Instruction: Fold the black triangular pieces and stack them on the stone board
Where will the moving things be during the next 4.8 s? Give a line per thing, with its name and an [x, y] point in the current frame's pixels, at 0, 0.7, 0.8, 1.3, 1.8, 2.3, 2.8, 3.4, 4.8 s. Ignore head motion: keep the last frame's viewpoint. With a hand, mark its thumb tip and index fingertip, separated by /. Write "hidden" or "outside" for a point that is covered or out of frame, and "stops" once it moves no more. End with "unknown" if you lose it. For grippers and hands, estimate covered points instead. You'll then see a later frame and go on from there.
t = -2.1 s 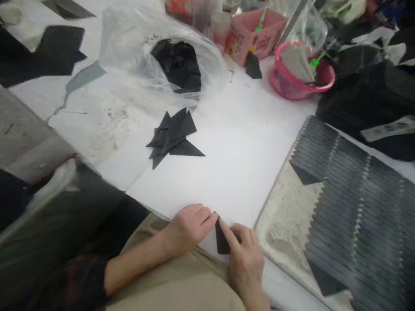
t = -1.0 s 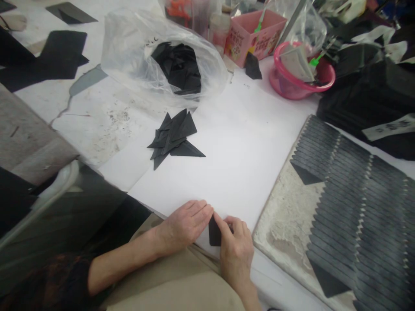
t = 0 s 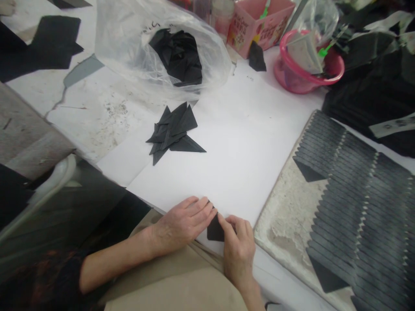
black triangular piece: [215, 229] [215, 224] [216, 225] [219, 226] [221, 226] [224, 229] [218, 213] [214, 208] [214, 210]
left hand: [206, 220]/[216, 212] [206, 217]/[217, 208] [208, 219]/[217, 211] [210, 222]/[220, 212] [215, 225]/[224, 217] [219, 226]/[227, 219] [223, 232]/[232, 225] [225, 236]/[233, 228] [225, 240]/[237, 234]
right hand: [224, 226]/[218, 213] [228, 226]/[222, 216] [228, 227]/[222, 216] [234, 232]/[226, 221] [236, 236]/[230, 229] [239, 238]/[231, 229] [242, 242]/[235, 234] [243, 244]/[237, 239] [244, 245]/[239, 240]

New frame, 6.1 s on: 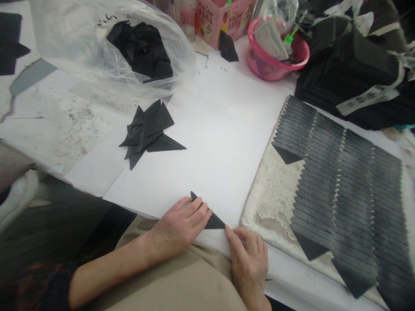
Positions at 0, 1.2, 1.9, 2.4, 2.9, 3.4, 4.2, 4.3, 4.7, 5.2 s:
black triangular piece: [213, 221] hidden [150, 131] stops
black triangular piece: [310, 247] [310, 247] [308, 239] [237, 242] [212, 226] [210, 227] [210, 228] [210, 228] [209, 227] [208, 223]
right hand: [235, 239]/[228, 229] [283, 227]/[276, 226] [320, 253]/[322, 254] [238, 228]/[235, 224] [212, 216]/[213, 209] [216, 218]/[211, 207] [216, 219]/[210, 208] [215, 218]/[210, 208] [213, 217]/[208, 205] [213, 215]/[208, 208]

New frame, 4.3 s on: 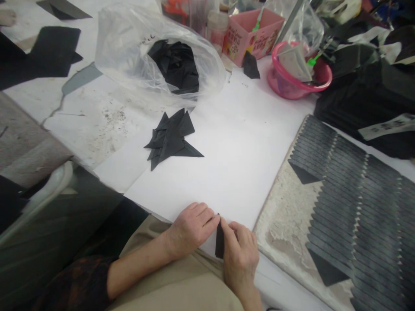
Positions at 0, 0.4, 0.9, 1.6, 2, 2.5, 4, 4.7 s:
left hand: [215, 221]/[217, 220] [214, 221]/[217, 218] [211, 218]/[216, 212] [213, 225]/[219, 220] [213, 225]/[222, 219] [214, 227]/[224, 220] [216, 230]/[226, 221] [218, 236]/[229, 228]
right hand: [227, 232]/[223, 219] [225, 229]/[221, 217] [226, 228]/[221, 219] [227, 228]/[222, 219] [231, 234]/[226, 226] [230, 235]/[227, 228] [234, 238]/[230, 235] [241, 248]/[234, 239]

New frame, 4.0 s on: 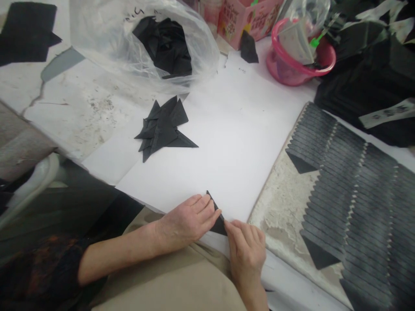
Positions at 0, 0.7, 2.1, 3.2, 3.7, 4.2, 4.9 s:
black triangular piece: [218, 224] [220, 226] [214, 206] stops
left hand: [211, 220]/[221, 211] [213, 225]/[224, 217] [222, 238]/[232, 229] [222, 240]/[234, 234] [224, 244]/[234, 236] [221, 240]/[232, 235] [219, 235]/[227, 229]
right hand: [229, 227]/[225, 224] [235, 236]/[229, 228] [238, 242]/[233, 239] [241, 245]/[236, 241] [240, 249]/[234, 239] [242, 253]/[237, 239] [234, 244]/[230, 228]

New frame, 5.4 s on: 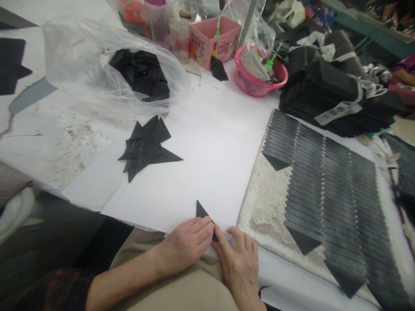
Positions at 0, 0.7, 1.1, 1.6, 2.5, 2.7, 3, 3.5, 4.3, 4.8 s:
black triangular piece: [204, 214] [171, 150] stops
black triangular piece: [277, 163] [276, 161] [275, 160] [277, 161] [208, 229] [205, 231] [203, 233] stops
left hand: [210, 239]/[215, 233] [169, 176]/[170, 171] [182, 191]/[188, 187] [183, 190]/[189, 187] [197, 218]/[198, 219] [196, 217]/[200, 215] [195, 219]/[202, 212] [194, 219]/[198, 216] stops
right hand: [220, 243]/[217, 228] [284, 167]/[283, 161] [277, 163]/[280, 159] [276, 162]/[281, 163] [211, 225]/[212, 220] [212, 226]/[209, 220] [212, 229]/[207, 220] [212, 230]/[204, 219] [210, 230]/[201, 216] [211, 230]/[201, 216]

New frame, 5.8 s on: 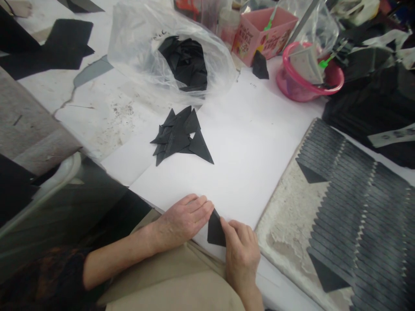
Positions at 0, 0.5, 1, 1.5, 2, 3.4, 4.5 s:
black triangular piece: [216, 231] [216, 232] [217, 234] [222, 237] [225, 237] [217, 218] [216, 219]
left hand: [206, 217]/[214, 210] [207, 221]/[217, 214] [210, 225]/[221, 217] [215, 232]/[226, 223] [220, 237]/[228, 229] [228, 251]/[239, 245] [228, 255]/[240, 247]
right hand: [228, 230]/[222, 220] [227, 231]/[221, 219] [231, 236]/[225, 227] [235, 242]/[230, 236] [238, 246]/[232, 237] [244, 257]/[240, 254] [247, 265]/[239, 253]

